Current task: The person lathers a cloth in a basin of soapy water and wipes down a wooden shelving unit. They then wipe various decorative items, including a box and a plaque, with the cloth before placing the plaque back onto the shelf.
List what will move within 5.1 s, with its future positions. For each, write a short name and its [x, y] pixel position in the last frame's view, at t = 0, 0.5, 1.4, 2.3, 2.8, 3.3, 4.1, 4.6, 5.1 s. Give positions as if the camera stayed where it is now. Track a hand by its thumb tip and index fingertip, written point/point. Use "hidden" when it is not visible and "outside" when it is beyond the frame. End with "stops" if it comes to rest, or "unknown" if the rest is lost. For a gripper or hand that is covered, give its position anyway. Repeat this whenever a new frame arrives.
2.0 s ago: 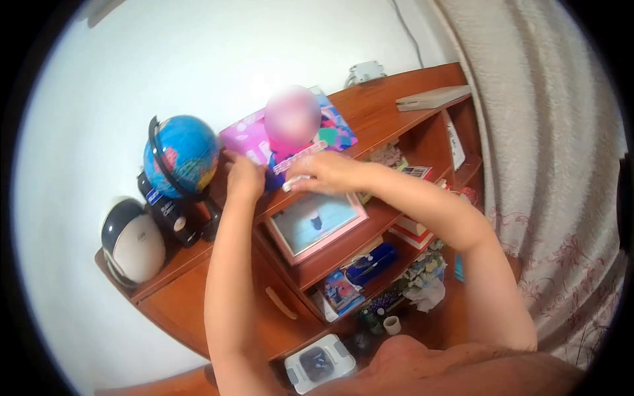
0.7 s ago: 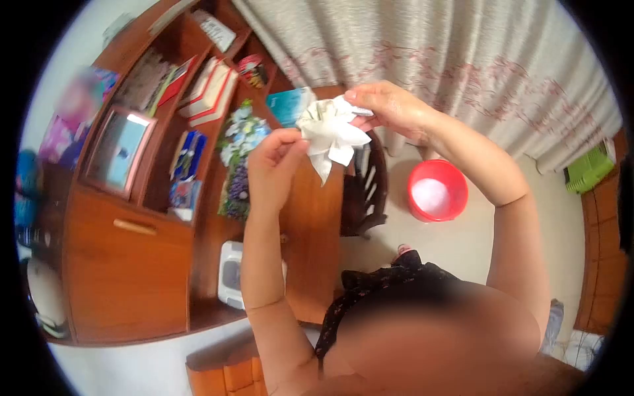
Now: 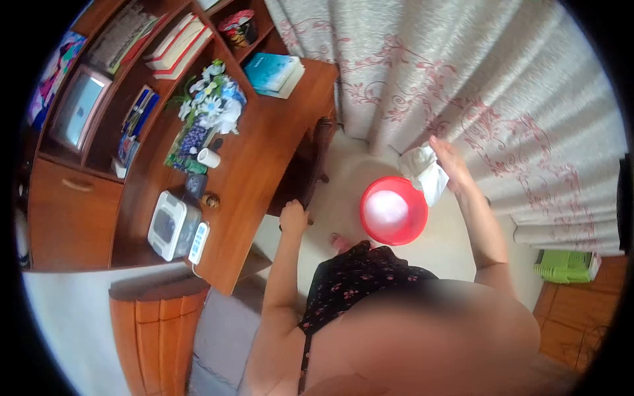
white cleaning cloth: [426, 171] [393, 150] [241, 104] outside [106, 18] outside outside [94, 27] outside
dark wooden chair: [307, 170] [296, 192] [274, 252] hidden hidden hidden hidden hidden hidden
left hand: [309, 213]/[296, 204] [287, 230]/[284, 224] [261, 298]/[261, 288] unknown
right hand: [431, 137]/[426, 148] [390, 113]/[386, 123] [225, 73]/[230, 92] unknown

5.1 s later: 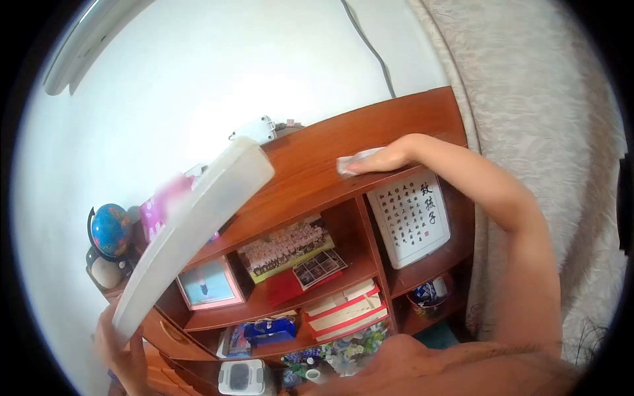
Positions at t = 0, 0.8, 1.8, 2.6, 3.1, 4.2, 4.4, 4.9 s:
white cleaning cloth: [355, 161] [345, 174] [444, 126] [433, 133] [449, 124] [429, 121] [407, 125] [318, 153]
flat translucent plastic box: [188, 223] [200, 193] [229, 190] [238, 184] [250, 200] [234, 212] [199, 220] [204, 250]
left hand: [128, 326]/[110, 306] [144, 284]/[132, 261] [184, 260]/[162, 246] [191, 261]/[168, 248] [192, 272]/[171, 254] [178, 282]/[158, 264] [161, 297]/[140, 282] [139, 326]/[121, 311]
right hand: [346, 173]/[345, 167] [344, 200]/[336, 188] [425, 141]/[429, 140] [426, 135]/[426, 142] [448, 143]/[455, 142] [422, 98]/[418, 92] [393, 104]/[390, 102] [331, 153]/[309, 151]

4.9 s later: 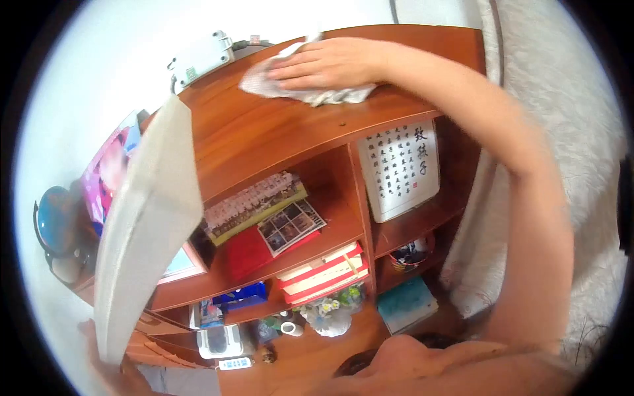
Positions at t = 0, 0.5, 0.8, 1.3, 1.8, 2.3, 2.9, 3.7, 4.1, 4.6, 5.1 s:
white cleaning cloth: [292, 79] [183, 137] [305, 85] [454, 81] [490, 127] [468, 147] [464, 141] [413, 140] [357, 148] [378, 165] [410, 150]
flat translucent plastic box: [149, 223] [119, 271] [128, 258] [298, 106] [369, 102] [386, 89] [360, 92] stops
white calligraphy plaque with gold rim: [401, 168] [401, 168] [401, 168] [401, 168] [401, 168] [401, 168] [401, 168] [417, 279] [371, 324] [357, 331] [366, 332]
left hand: [106, 342]/[84, 331] [124, 381]/[98, 367] [126, 375]/[97, 358] [149, 235]/[134, 197] [278, 159]/[285, 119] [336, 137]/[316, 107] [400, 180]/[361, 168] [391, 314]/[368, 299] [355, 355]/[331, 347] [343, 364]/[316, 357] [347, 363]/[320, 353]
right hand: [311, 80]/[279, 76] [207, 148]/[166, 145] [330, 101]/[288, 92] [444, 85]/[442, 83] [491, 120]/[501, 93] [475, 146]/[477, 122] [471, 135]/[475, 115] [397, 129]/[407, 101] [336, 148]/[328, 126] [376, 176]/[364, 153] [401, 164]/[410, 139]

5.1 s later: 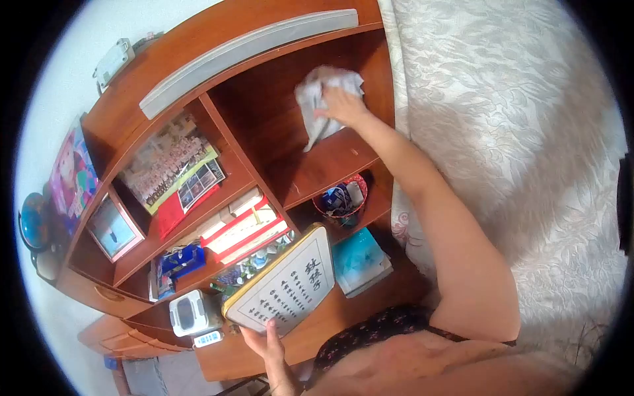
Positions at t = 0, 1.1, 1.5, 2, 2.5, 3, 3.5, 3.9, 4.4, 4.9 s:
white cleaning cloth: [323, 99] [298, 155] [348, 135] [294, 174] [368, 137] [361, 111] [357, 92] [370, 75] [376, 115] [355, 122]
white calligraphy plaque with gold rim: [286, 287] [263, 302] [268, 294] [279, 298] [287, 296] [284, 300] [297, 294] [298, 296] [300, 298] [296, 292]
left hand: [270, 320]/[245, 311] [252, 331]/[231, 320] [254, 325]/[235, 313] [260, 325]/[239, 314] [267, 323]/[250, 315] [271, 328]/[256, 323] [280, 321]/[268, 321] stops
right hand: [314, 114]/[323, 89] [290, 177]/[287, 165] [338, 158]/[334, 146] [287, 203]/[291, 195] [363, 150]/[360, 134] [368, 123]/[362, 108] [379, 96]/[370, 81] [393, 89]/[380, 64] [398, 125]/[384, 103] [343, 135]/[351, 135]

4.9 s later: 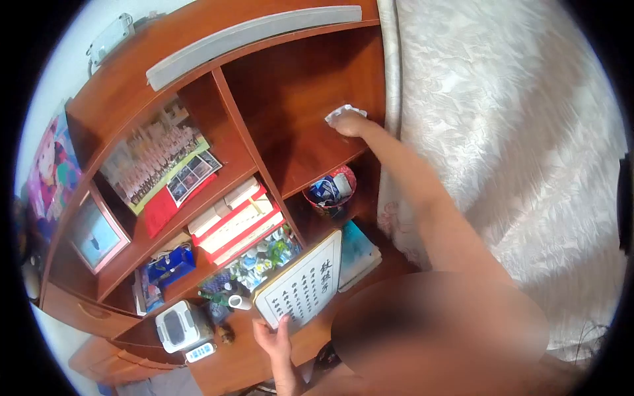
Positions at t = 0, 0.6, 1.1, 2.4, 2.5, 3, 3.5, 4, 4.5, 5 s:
white cleaning cloth: [343, 114] [341, 37] [346, 110] [304, 52] [278, 81] [247, 85] [236, 83] [221, 89] [266, 169] [306, 174]
white calligraphy plaque with gold rim: [303, 284] [308, 272] [304, 278] [302, 262] [306, 260] [309, 266] [302, 276] [305, 271] [295, 294] [299, 300]
left hand: [284, 316]/[272, 321] [290, 304]/[275, 302] [286, 309]/[272, 311] [290, 290]/[277, 296] [291, 290]/[280, 295] [295, 296]/[283, 302] [292, 306]/[279, 315] [292, 300]/[280, 307] [282, 325]/[271, 335] [284, 332]/[271, 340]
right hand: [333, 126]/[338, 127] [337, 48]/[331, 38] [340, 123]/[341, 102] [302, 63]/[291, 52] [288, 94]/[274, 89] [250, 95]/[236, 86] [231, 65]/[223, 61] [223, 93]/[232, 65] [266, 179]/[267, 166] [325, 180]/[311, 171]

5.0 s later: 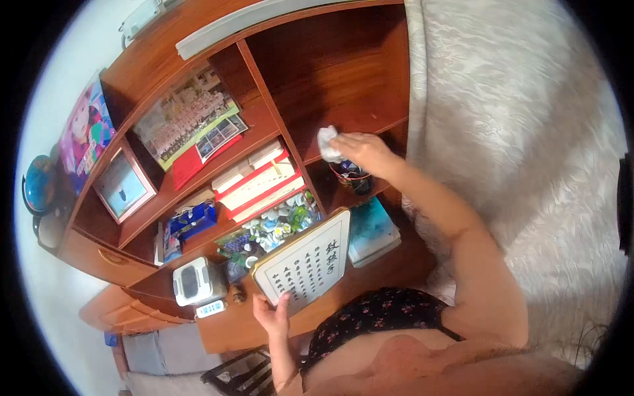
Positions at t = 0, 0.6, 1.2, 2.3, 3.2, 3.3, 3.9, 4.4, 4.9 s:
white cleaning cloth: [329, 144] [404, 110] [378, 191] [281, 282] [296, 246] [279, 210] [358, 238] [347, 273] [356, 264]
white calligraphy plaque with gold rim: [306, 264] [310, 271] [293, 249] [303, 242] [265, 238] [278, 241] [250, 224] [255, 232] [258, 225]
left hand: [285, 293]/[272, 299] [289, 301]/[275, 304] [274, 286]/[261, 272] [262, 284]/[267, 254] [246, 268]/[244, 256] [250, 268]/[249, 258] [210, 259]/[218, 250] [212, 256]/[222, 243] [215, 269]/[218, 239]
right hand: [347, 151]/[334, 141] [412, 126]/[408, 115] [395, 179]/[370, 164] [294, 292]/[266, 274] [312, 248]/[289, 235] [304, 222]/[280, 207] [341, 211]/[330, 218] [340, 243]/[333, 211] [334, 286]/[356, 207]

